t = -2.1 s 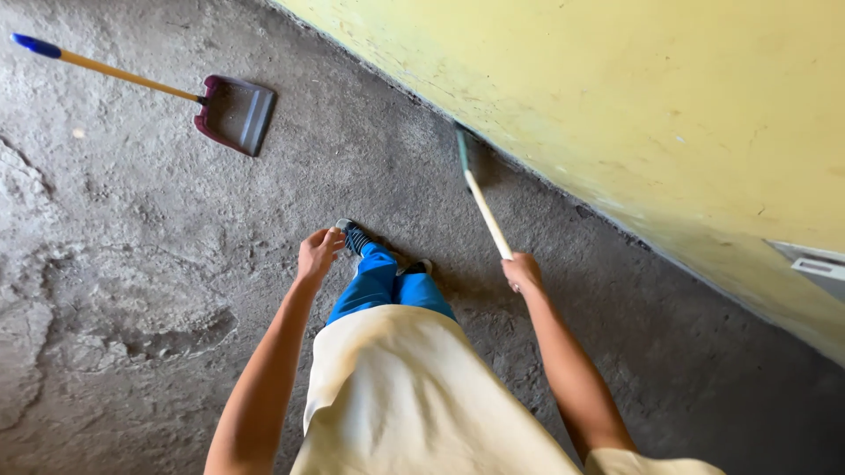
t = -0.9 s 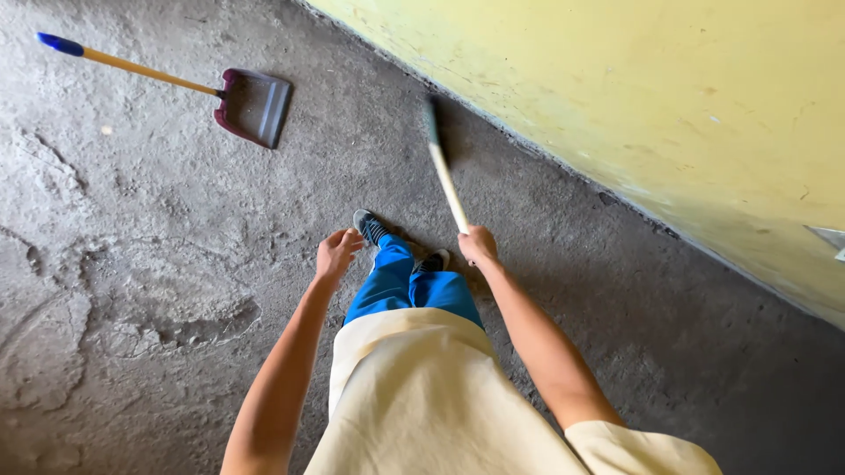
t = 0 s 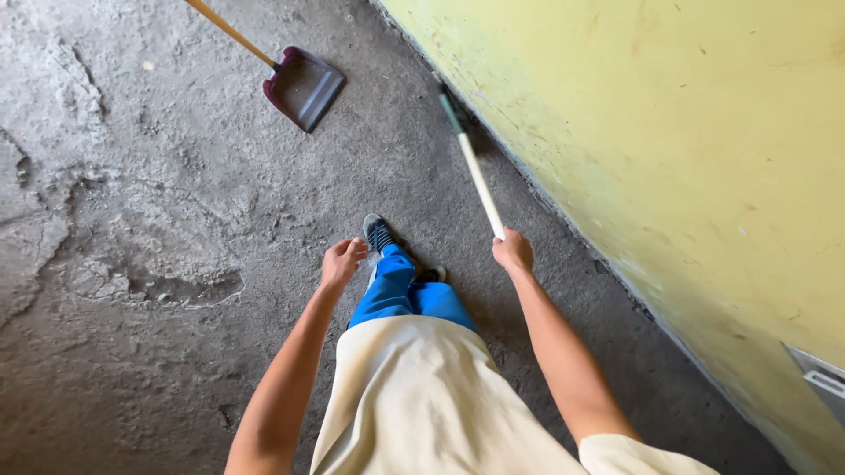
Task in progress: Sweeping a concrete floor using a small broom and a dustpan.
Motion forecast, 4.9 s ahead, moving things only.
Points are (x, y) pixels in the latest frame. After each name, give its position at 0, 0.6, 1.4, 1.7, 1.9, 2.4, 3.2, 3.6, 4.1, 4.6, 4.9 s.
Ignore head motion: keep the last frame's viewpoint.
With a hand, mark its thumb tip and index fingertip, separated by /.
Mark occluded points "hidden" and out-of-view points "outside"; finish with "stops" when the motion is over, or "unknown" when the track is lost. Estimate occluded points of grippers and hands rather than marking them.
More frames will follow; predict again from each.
small green broom with wooden handle: (471, 160) (466, 133) (458, 171) (478, 120) (460, 156) (484, 164) (486, 185) (483, 192) (492, 198) (494, 195) (507, 183)
left hand: (357, 238)/(363, 242) (358, 232)/(364, 235) (408, 266)/(411, 264) (416, 282)/(420, 278) (422, 296)/(425, 292) (418, 301)/(420, 295) (426, 294)/(429, 289) (427, 296)/(430, 292) (432, 289)/(433, 286) (429, 289)/(430, 286) (429, 281)/(431, 278)
right hand: (495, 238)/(498, 232) (493, 197)/(497, 191) (526, 192)/(522, 184) (530, 167)/(530, 159) (523, 177)/(519, 174) (536, 196)/(532, 194) (549, 229)/(542, 217) (544, 224)/(537, 216) (557, 227)/(550, 217) (557, 232)/(551, 219) (552, 234)/(547, 224)

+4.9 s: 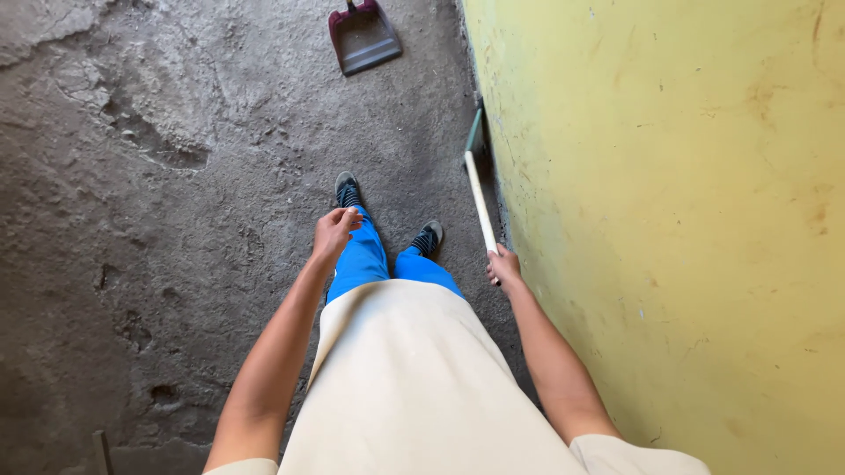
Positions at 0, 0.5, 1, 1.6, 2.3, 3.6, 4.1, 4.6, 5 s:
small green broom with wooden handle: (475, 185) (460, 187) (435, 165) (427, 111) (409, 222) (413, 191) (376, 42) (396, 145) (366, 18)
maroon dustpan with long handle: (362, 36) (362, 36) (362, 36) (366, 20) (385, 59) (392, 53) (395, 47) (383, 12) (378, 3)
left hand: (353, 207)/(358, 211) (347, 144)/(350, 148) outside outside outside outside outside outside outside
right hand: (490, 250)/(490, 243) (484, 241)/(480, 237) (427, 225)/(422, 230) (388, 154)/(387, 157) (356, 266)/(352, 266) (350, 201)/(344, 203) (312, 108)/(312, 111) (340, 164)/(333, 170) (319, 80)/(315, 84)

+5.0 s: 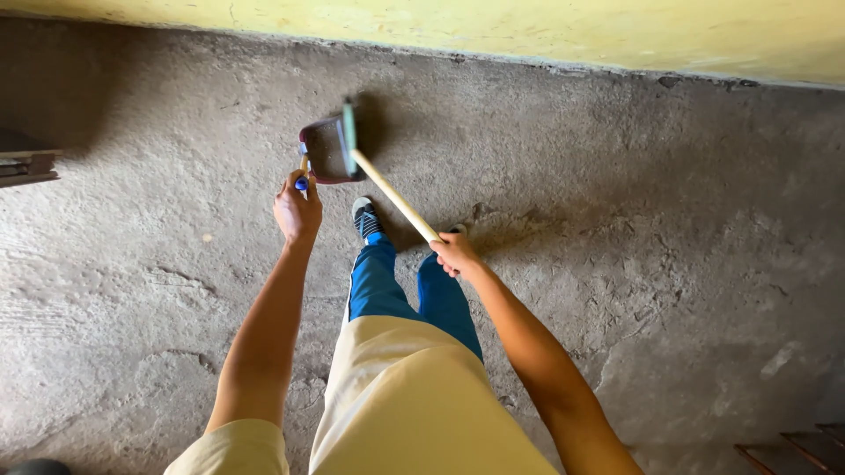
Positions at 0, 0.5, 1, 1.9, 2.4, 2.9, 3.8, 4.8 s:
small green broom with wooden handle: (378, 179) (465, 166) (343, 182) (321, 183) (363, 142) (364, 153) (451, 243) (485, 271)
maroon dustpan with long handle: (327, 150) (317, 151) (296, 155) (280, 165) stops
left hand: (312, 177)/(304, 173) (278, 179)/(270, 176) (265, 186)/(257, 182) (229, 196)/(221, 194) (232, 195)/(224, 194) (220, 202)/(200, 198) (302, 266)/(300, 260) (301, 316)/(304, 305)
right hand: (432, 243)/(432, 247) (479, 236)/(479, 239) (405, 237)/(403, 234) (380, 236)/(379, 231) (408, 212)/(410, 211) (427, 237)/(424, 232) (484, 302)/(483, 303) (488, 313)/(489, 319)

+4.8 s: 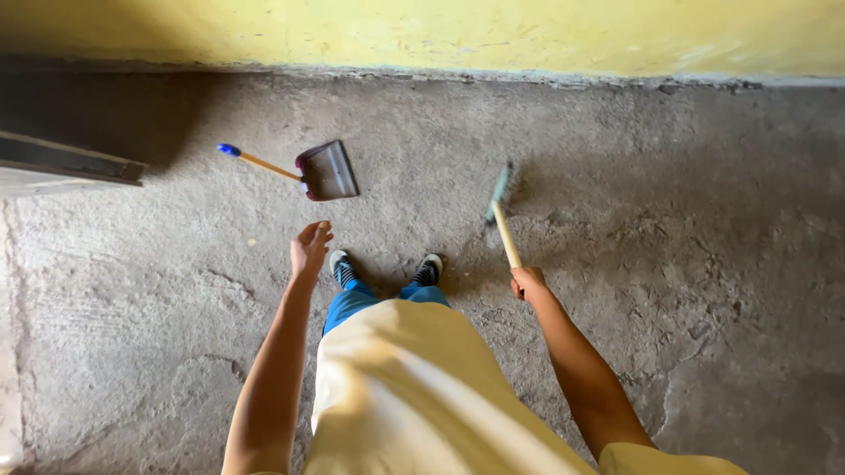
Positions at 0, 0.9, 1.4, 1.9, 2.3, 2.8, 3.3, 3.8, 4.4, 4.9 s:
small green broom with wooden handle: (502, 224) (372, 252) (386, 186) (381, 222) (462, 168) (414, 147) (434, 126) (356, 103) (330, 143) (378, 137)
maroon dustpan with long handle: (322, 172) (322, 172) (322, 172) (322, 172) (322, 172) (322, 172) (322, 172) (318, 170) (288, 182) (290, 183)
left hand: (323, 223)/(326, 222) (261, 219)/(269, 221) (244, 235)/(255, 237) (260, 233)/(269, 234) (303, 207)/(309, 210) (301, 202)/(307, 204) (259, 178)/(223, 180) (226, 142)/(222, 140) (196, 154)/(193, 159) (199, 155)/(196, 160)
right hand: (509, 268)/(510, 274) (441, 270)/(443, 270) (447, 218)/(452, 217) (438, 237)/(444, 233) (520, 204)/(520, 211) (453, 191)/(455, 194) (460, 170)/(465, 175) (414, 149)/(420, 137) (394, 167)/(391, 154) (402, 186)/(408, 192)

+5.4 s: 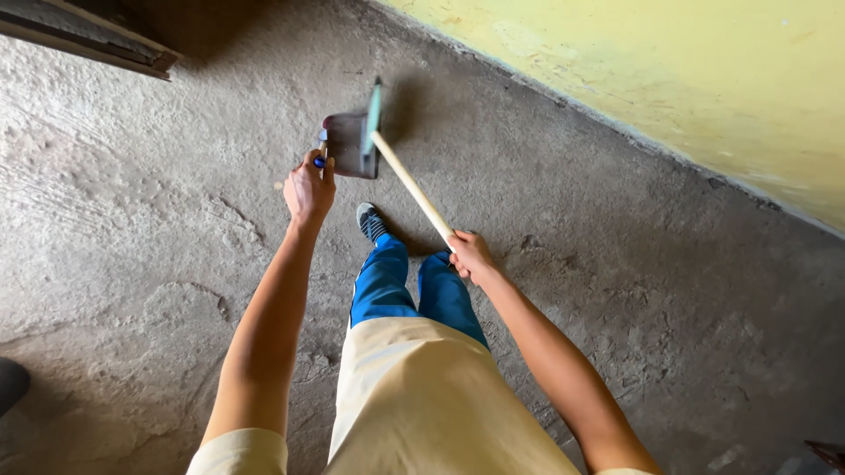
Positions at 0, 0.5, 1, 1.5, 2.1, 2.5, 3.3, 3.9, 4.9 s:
small green broom with wooden handle: (395, 164) (406, 177) (430, 147) (330, 180) (355, 162) (350, 147) (363, 97) (312, 78) (275, 120)
maroon dustpan with long handle: (346, 145) (326, 152) (319, 156) (299, 162) (281, 163) (283, 162) (295, 158) (276, 180) (265, 208)
left hand: (331, 159)/(321, 156) (295, 174)/(285, 173) (270, 178)/(263, 179) (257, 190)/(250, 193) (226, 196)/(218, 200) (225, 186)/(216, 189) (222, 198)/(224, 205) (209, 234)/(208, 242) (204, 279)/(204, 286)
right hand: (449, 237)/(443, 234) (433, 239)/(431, 242) (462, 224)/(465, 220) (412, 228)/(411, 221) (409, 218)/(412, 211) (431, 214)/(430, 203) (447, 142)/(449, 127) (393, 130)/(395, 110) (350, 159)/(355, 145)

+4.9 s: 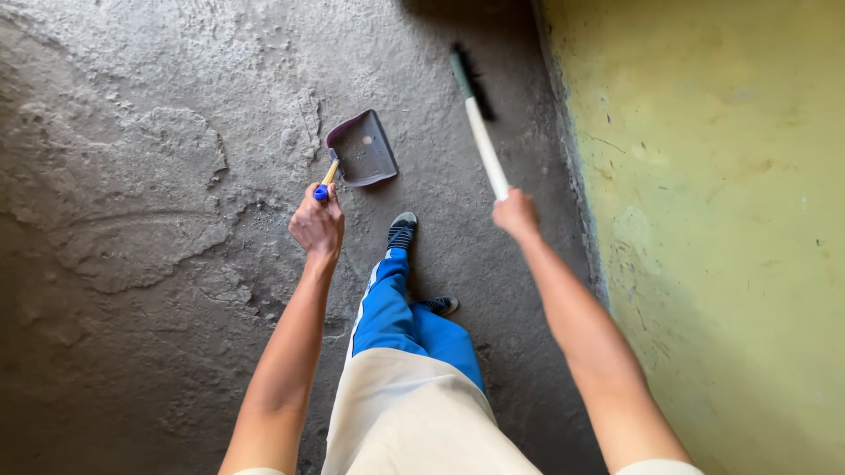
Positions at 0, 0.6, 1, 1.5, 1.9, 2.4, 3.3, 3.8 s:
small green broom with wooden handle: (477, 124) (471, 95) (403, 173) (424, 168) (417, 170) (380, 111) outside outside
maroon dustpan with long handle: (359, 149) (350, 155) (353, 158) (350, 161) (332, 170) (276, 135) outside outside
left hand: (331, 183)/(320, 185) (326, 180)/(316, 183) (332, 181)/(321, 183) (327, 185)/(317, 186) (300, 191)/(290, 193) (194, 176)/(210, 194) outside outside
right hand: (498, 202)/(508, 195) (502, 183)/(507, 178) (479, 233)/(481, 221) (460, 243)/(466, 235) (482, 250)/(478, 238) (451, 157)/(447, 159) outside outside

